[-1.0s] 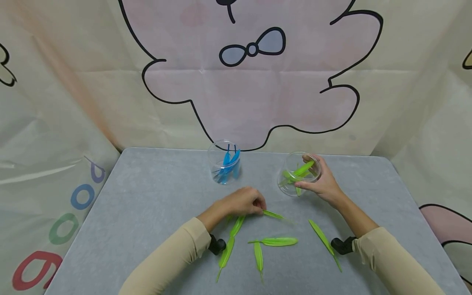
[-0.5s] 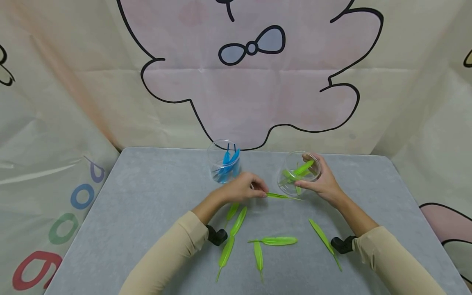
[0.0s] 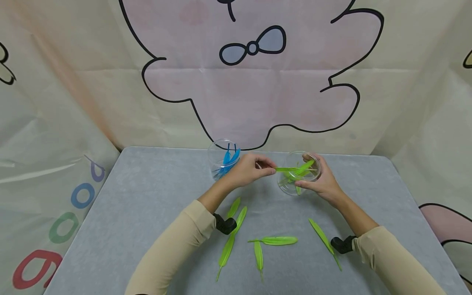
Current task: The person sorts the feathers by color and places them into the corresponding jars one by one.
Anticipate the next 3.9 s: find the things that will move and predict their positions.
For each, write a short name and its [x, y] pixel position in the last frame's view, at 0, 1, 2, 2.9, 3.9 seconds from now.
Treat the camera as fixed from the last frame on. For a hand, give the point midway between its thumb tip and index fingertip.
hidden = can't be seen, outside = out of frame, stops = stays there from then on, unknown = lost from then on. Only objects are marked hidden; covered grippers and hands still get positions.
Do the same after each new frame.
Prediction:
green feather: [285, 170] [289, 156] [290, 164] stops
left hand: [280, 171] [286, 154] [289, 150] [269, 178] [242, 204]

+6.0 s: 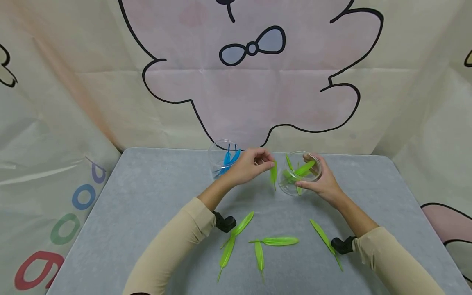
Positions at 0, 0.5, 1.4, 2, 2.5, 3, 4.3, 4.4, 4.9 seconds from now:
green feather: [274, 173] [290, 153] [292, 161] [290, 164] [296, 162] stops
left hand: [278, 164] [294, 142] [300, 151] [298, 153] [277, 167] [263, 190] [254, 220] stops

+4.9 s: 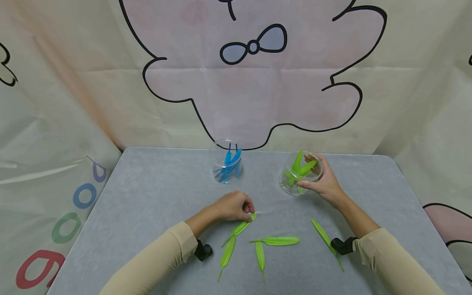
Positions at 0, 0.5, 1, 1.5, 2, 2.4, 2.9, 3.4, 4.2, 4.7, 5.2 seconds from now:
green feather: [243, 225] [244, 225] [246, 223] [255, 209] [266, 189] [280, 171] [293, 153] [304, 145] [299, 159] stops
left hand: [255, 220] [256, 218] [257, 215] [266, 199] [276, 180] [287, 161] [298, 144] [309, 135] [307, 149] [303, 151] [272, 177]

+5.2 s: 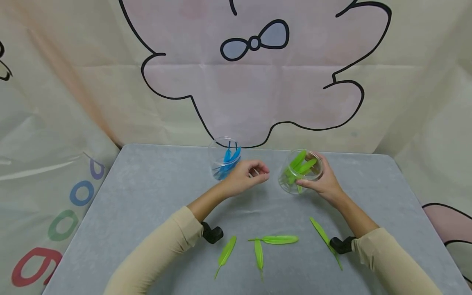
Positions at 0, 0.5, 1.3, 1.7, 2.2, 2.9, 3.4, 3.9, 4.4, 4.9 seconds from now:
green feather: [227, 252] [227, 252] [227, 252] [227, 252] [226, 253] [247, 230] [270, 195] [290, 171] [299, 151] [305, 157]
left hand: [273, 176] [253, 210] [241, 239] [241, 242] [241, 240] [258, 216] [279, 181] [296, 152] [303, 135] [309, 141]

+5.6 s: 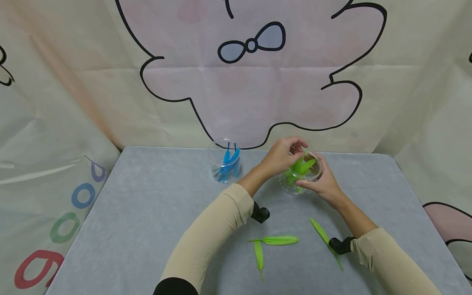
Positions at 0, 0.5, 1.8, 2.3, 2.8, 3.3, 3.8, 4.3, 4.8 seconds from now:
green feather: [280, 240] [280, 240] [280, 240] [280, 241] [283, 245] [285, 244] [292, 222] [307, 194] [317, 165]
left hand: [310, 152] [298, 156] [278, 234] [276, 240] [278, 239] [279, 237] [284, 220] [299, 196] [309, 171]

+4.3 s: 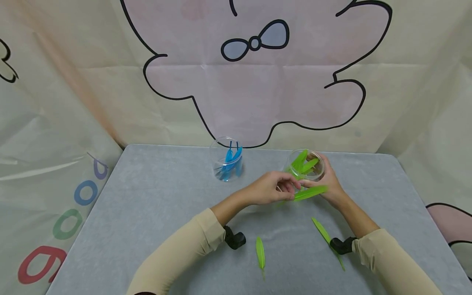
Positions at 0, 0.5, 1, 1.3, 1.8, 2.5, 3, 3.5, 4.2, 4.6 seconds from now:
green feather: [309, 193] [320, 164] [318, 145] [318, 141] [321, 144] [306, 168] stops
left hand: [301, 195] [312, 171] [314, 152] [315, 149] [318, 151] [317, 156] [314, 155] [288, 189] [269, 243] [267, 249]

